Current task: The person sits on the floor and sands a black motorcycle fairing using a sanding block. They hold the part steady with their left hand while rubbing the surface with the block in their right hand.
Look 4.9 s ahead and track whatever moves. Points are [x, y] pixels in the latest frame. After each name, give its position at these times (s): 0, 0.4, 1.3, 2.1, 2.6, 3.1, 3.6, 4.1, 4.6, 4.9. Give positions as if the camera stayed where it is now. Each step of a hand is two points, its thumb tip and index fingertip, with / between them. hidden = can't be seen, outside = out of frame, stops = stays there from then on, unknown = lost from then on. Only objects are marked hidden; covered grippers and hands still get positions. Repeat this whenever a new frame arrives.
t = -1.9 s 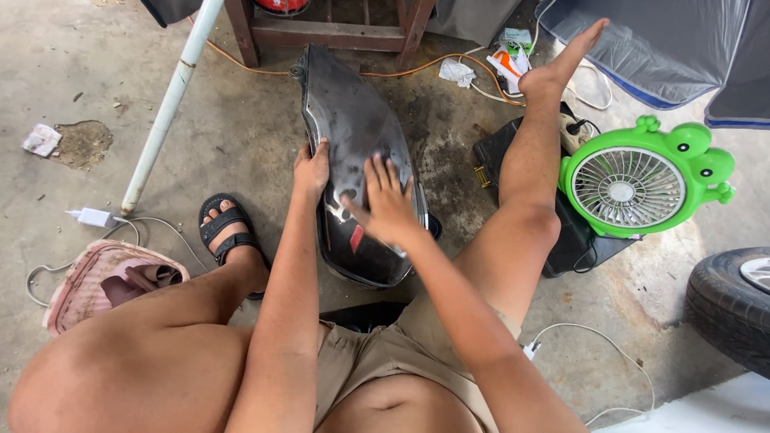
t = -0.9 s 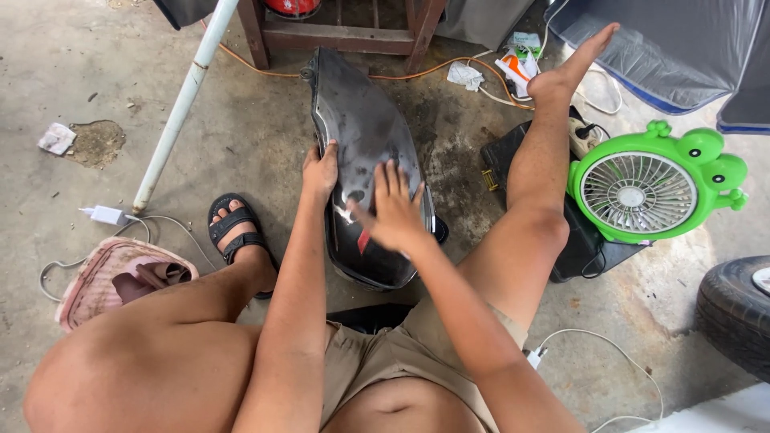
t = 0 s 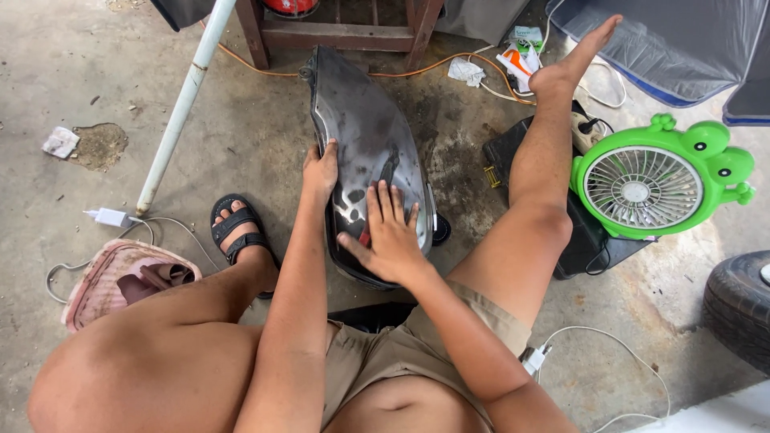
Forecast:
right hand: [339, 230]/[372, 186] [345, 208]/[379, 169] [364, 179]/[394, 153] [353, 225]/[386, 188] [345, 231]/[380, 189] [350, 226]/[379, 186] [350, 224]/[380, 185] [348, 214]/[382, 177] [343, 225]/[377, 183] [352, 176]/[384, 148]

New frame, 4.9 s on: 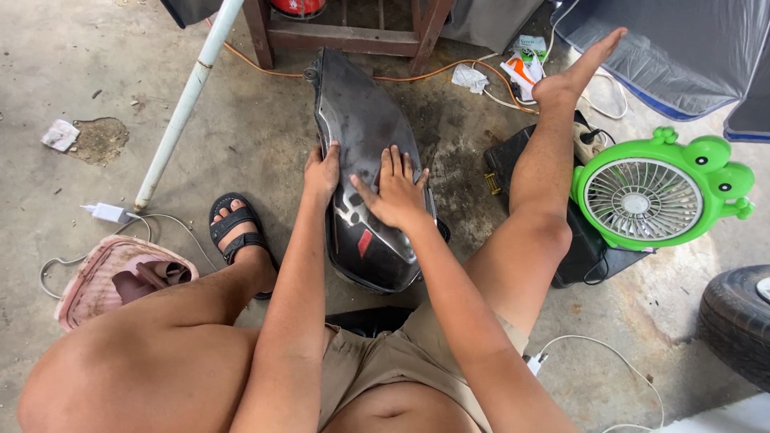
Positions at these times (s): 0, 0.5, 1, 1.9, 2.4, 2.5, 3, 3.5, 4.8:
right hand: [353, 180]/[386, 153] [354, 179]/[381, 151] [352, 183]/[379, 155] [346, 207]/[374, 172] [348, 194]/[377, 164] [351, 178]/[380, 153] [356, 172]/[389, 154] [357, 168]/[392, 151] [337, 248]/[378, 205]

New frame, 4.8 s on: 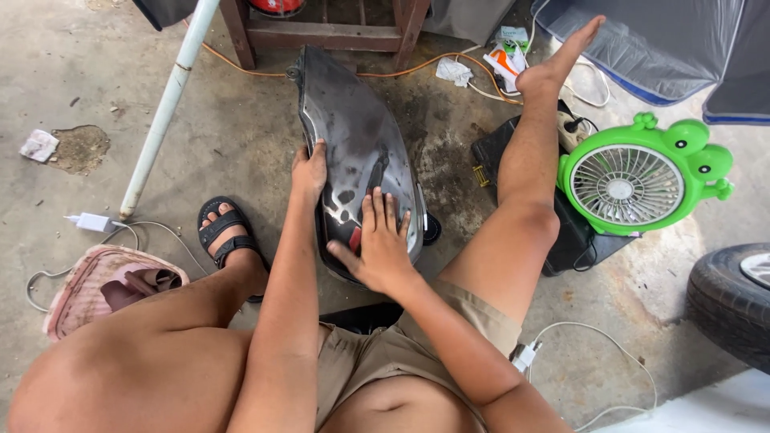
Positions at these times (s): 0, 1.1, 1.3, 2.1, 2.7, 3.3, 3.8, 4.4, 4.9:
right hand: [328, 244]/[368, 199] [336, 193]/[371, 161] [339, 176]/[379, 148] [334, 195]/[369, 160] [350, 162]/[375, 135] [344, 192]/[373, 152] [340, 221]/[375, 171] [328, 259]/[374, 200] [323, 259]/[369, 201]

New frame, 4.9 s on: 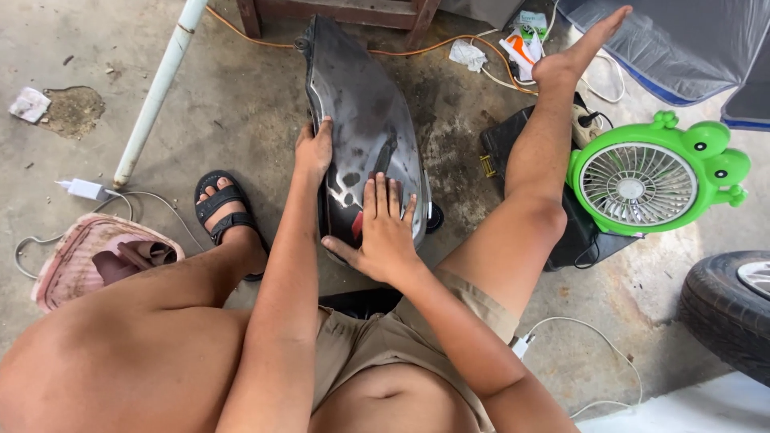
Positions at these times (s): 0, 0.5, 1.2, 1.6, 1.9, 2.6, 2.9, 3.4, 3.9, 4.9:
reddish-brown sandpaper pad: hidden hidden hidden hidden hidden hidden hidden hidden [446, 173] [407, 182]
right hand: [322, 241]/[371, 184] [338, 219]/[376, 172] [360, 150]/[384, 125] [335, 247]/[364, 187] [350, 164]/[379, 132] [332, 240]/[366, 189] [353, 167]/[380, 142] [372, 211]/[381, 176] [466, 171]/[471, 156] [401, 187]/[412, 166]

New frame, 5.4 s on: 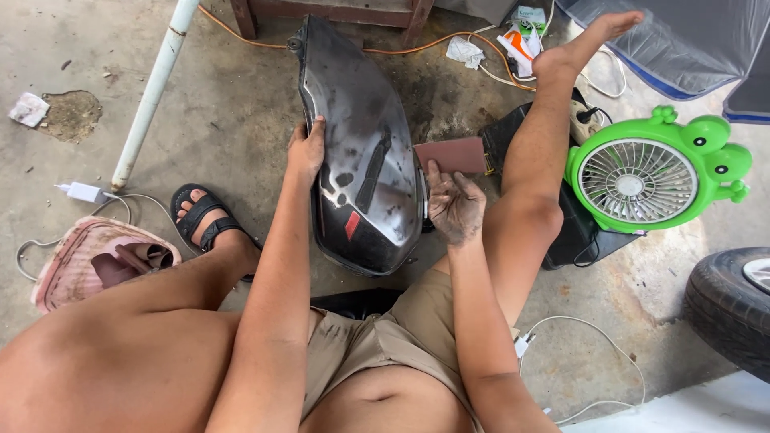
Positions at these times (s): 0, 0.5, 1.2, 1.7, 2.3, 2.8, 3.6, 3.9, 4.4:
reddish-brown sandpaper pad: [450, 156] [426, 150] [374, 169] [362, 180] [376, 155] [376, 171] [390, 147] [380, 160] [390, 147]
right hand: [460, 178]/[444, 159] [450, 174]/[424, 165] [383, 167]/[366, 157] [357, 198]/[353, 173] [365, 165]/[367, 144] [359, 179]/[362, 161] [379, 150]/[385, 138] [364, 167]/[369, 153] [378, 152]/[381, 140]

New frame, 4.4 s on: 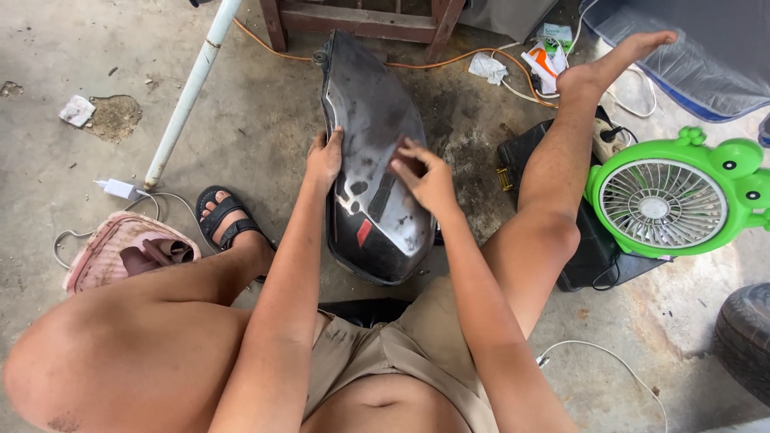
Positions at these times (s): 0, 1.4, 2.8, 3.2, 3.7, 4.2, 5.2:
reddish-brown sandpaper pad: [408, 160] [404, 162] [384, 184] [390, 176] [380, 196] [369, 203] [402, 158]
right hand: [395, 165]/[399, 153] [392, 164]/[400, 153] [369, 193]/[380, 170] [372, 181]/[385, 159] [360, 210]/[371, 184] [349, 217]/[357, 191] [388, 162]/[397, 145]

